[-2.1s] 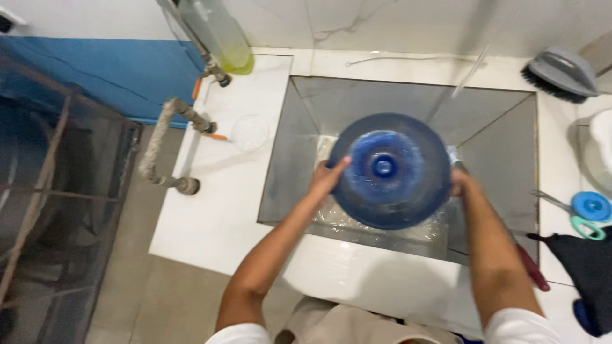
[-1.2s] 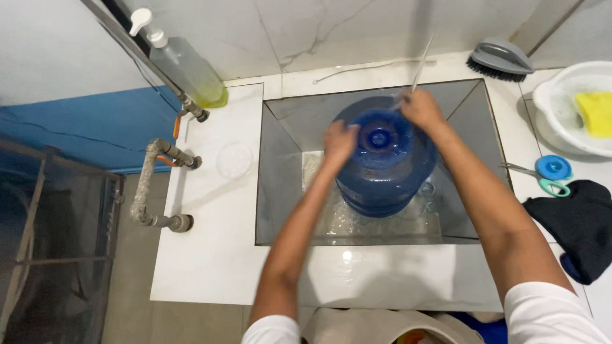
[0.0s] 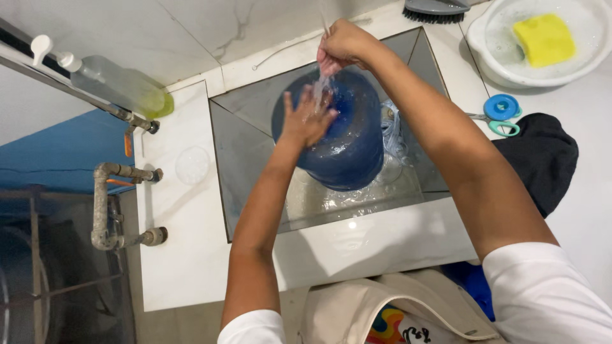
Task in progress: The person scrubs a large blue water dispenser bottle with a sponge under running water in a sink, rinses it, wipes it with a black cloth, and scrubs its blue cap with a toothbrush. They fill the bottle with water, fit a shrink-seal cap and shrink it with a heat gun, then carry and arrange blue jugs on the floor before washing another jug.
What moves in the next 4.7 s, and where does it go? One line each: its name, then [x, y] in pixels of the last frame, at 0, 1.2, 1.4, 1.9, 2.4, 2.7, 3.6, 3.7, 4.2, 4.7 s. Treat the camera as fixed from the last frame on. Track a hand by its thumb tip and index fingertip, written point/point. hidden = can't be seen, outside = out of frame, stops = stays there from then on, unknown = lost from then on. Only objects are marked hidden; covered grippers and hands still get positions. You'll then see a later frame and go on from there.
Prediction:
large blue water bottle: [331, 131] [338, 140] [338, 137] [363, 127] [342, 143] [341, 126] [348, 50] [326, 57] [284, 63] [311, 139]
light blue bottle cap: [501, 107] [501, 107] [501, 107] [501, 107] [501, 107] [501, 107] [501, 107] [501, 107] [496, 96] [376, 60]
orange valve handle: [119, 182] [119, 182] [119, 182] [124, 178] [167, 177] stops
left hand: [337, 108]/[327, 84] [319, 133]/[322, 117] [227, 134]/[205, 119] [144, 165]/[98, 167] [262, 141]/[267, 139] [250, 110]/[265, 94] [249, 128]/[275, 119] [247, 120]/[272, 105] [178, 120]/[197, 103] [263, 121]/[236, 116]
right hand: [313, 44]/[310, 58] [335, 107]/[333, 81] [361, 128]/[357, 97] [399, 108]/[399, 87] [371, 140]/[395, 99] [408, 92]/[426, 67] [346, 72]/[322, 88] [342, 69]/[319, 86] [479, 95]/[505, 80] [376, 32]/[371, 44]

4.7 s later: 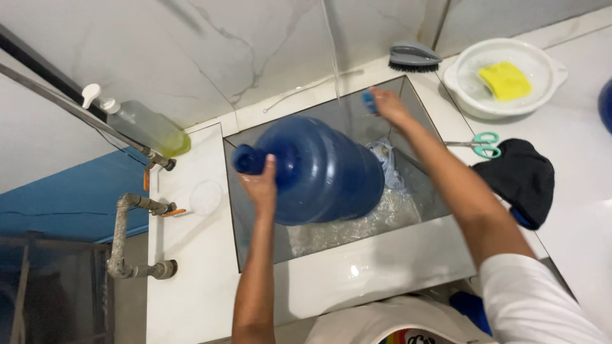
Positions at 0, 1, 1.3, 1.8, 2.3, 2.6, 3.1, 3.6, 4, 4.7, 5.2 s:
large blue water bottle: [314, 172] [390, 176] [395, 179] [390, 181] stops
light blue bottle cap: [369, 101] [433, 109] [438, 150] stops
black cloth: [521, 180] [521, 180] [521, 180] [521, 180] [521, 180] [520, 170] [457, 237] [312, 196] [256, 197] [433, 280] outside
left hand: [270, 156]/[245, 153] [422, 177]/[412, 146] [413, 171]/[419, 143] [344, 81]/[346, 82] [522, 137]/[522, 122] [549, 213]/[551, 188] [427, 257]/[443, 251] [288, 198]/[297, 185] [270, 179]/[279, 193] [431, 269]/[436, 265] outside
right hand: [366, 81]/[363, 92] [423, 111]/[419, 104] [429, 148]/[420, 143] [461, 141]/[477, 124] [570, 287]/[573, 278] [559, 272]/[557, 263] [467, 245]/[473, 245] [341, 189]/[320, 183] [241, 193]/[251, 197] [473, 292]/[473, 288] outside

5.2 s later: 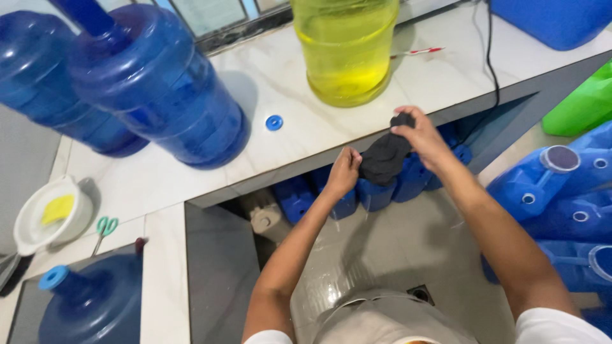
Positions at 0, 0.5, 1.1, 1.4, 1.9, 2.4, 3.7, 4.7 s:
black cloth: [386, 155] [398, 138] outside outside [352, 63] [407, 52] [302, 125] [244, 111]
blue bottle cap: [274, 122] [274, 122] [274, 122] [274, 122] [274, 122] [274, 122] [258, 153] [179, 214]
left hand: [357, 157]/[354, 158] [410, 104]/[409, 101] [292, 74]/[289, 60] [283, 95]/[283, 84] [297, 79]/[285, 61] [330, 87]/[285, 71] [265, 163]/[255, 149] [181, 218]/[170, 217]
right hand: [392, 130]/[396, 113] [417, 119]/[394, 125] outside outside [342, 79]/[335, 55] [380, 45]/[400, 22] [286, 137]/[288, 123] [234, 121]/[222, 118]

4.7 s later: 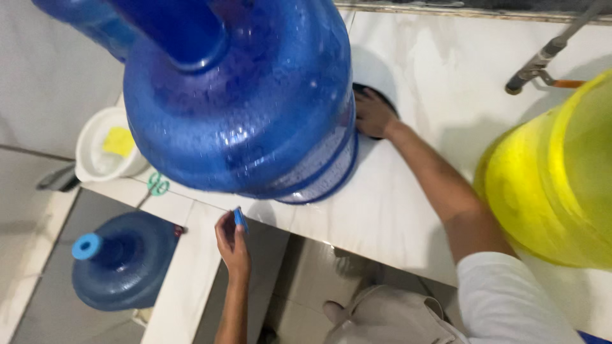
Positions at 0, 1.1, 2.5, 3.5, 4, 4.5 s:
black cloth: [375, 107] [380, 195] [196, 163] [230, 234] outside outside
blue bottle cap: [240, 221] [198, 280] [236, 222] [241, 188] stops
left hand: [240, 224]/[230, 213] [203, 274]/[201, 256] [257, 226]/[246, 207] outside/[171, 329] outside outside
right hand: [355, 115]/[343, 100] [357, 206]/[371, 185] [188, 169]/[179, 155] [217, 257]/[227, 225] outside outside

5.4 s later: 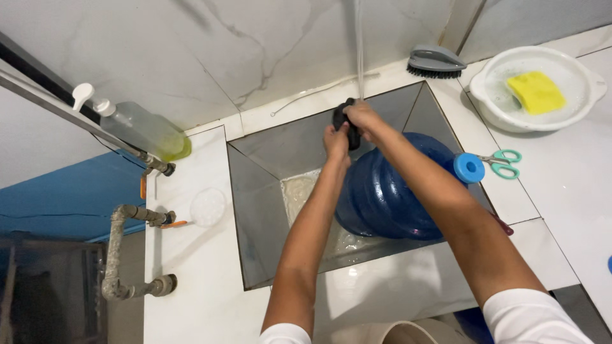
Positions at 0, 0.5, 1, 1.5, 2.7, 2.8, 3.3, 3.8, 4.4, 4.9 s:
black cloth: [346, 122] [352, 143] [342, 121] [302, 163] [429, 249] [494, 281] outside outside outside outside
thin clear water hose: [360, 57] [350, 59] [342, 78] stops
left hand: [350, 110]/[345, 115] [353, 110]/[346, 105] [332, 96]/[325, 81] [276, 135]/[286, 136] [418, 233]/[416, 222] [480, 265]/[475, 255] outside outside outside outside
right hand: [342, 101]/[343, 101] [340, 90]/[334, 102] [336, 79]/[325, 90] [294, 136]/[287, 125] [451, 262]/[460, 250] [527, 315]/[541, 302] outside outside outside outside

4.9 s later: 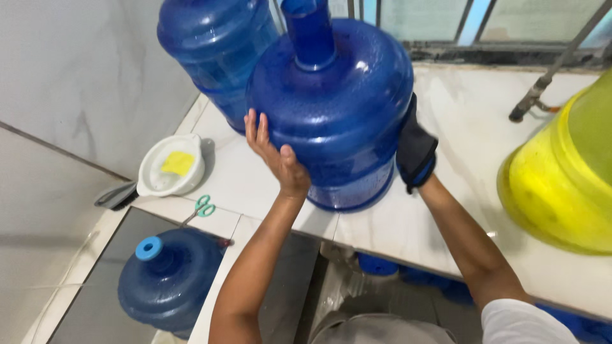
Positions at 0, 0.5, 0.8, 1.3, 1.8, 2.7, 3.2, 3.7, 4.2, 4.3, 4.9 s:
black cloth: [415, 148] [325, 169] [280, 142] [338, 206] [314, 202] [411, 179] [397, 102] [458, 189] [289, 215] [278, 204] [259, 184]
blue bottle cap: hidden [299, 189] [300, 197] [72, 257] [109, 237] hidden hidden [287, 189] [263, 237] [254, 255] [258, 273]
left hand: [283, 146]/[263, 112] [312, 200]/[303, 178] [305, 206]/[303, 188] [48, 239]/[65, 243] [116, 233]/[111, 220] [291, 190]/[272, 185] [301, 202]/[285, 196] [292, 187]/[282, 181] [260, 238]/[259, 229] [249, 256]/[247, 243] [253, 277]/[250, 265]
right hand: [386, 133]/[417, 101] [306, 168]/[295, 151] [290, 126]/[279, 98] [339, 199]/[327, 181] [329, 201]/[318, 183] [394, 169]/[398, 153] [378, 109]/[380, 92] [437, 192]/[446, 169] [298, 220]/[290, 202] [279, 201]/[272, 183] [168, 255]/[164, 234]

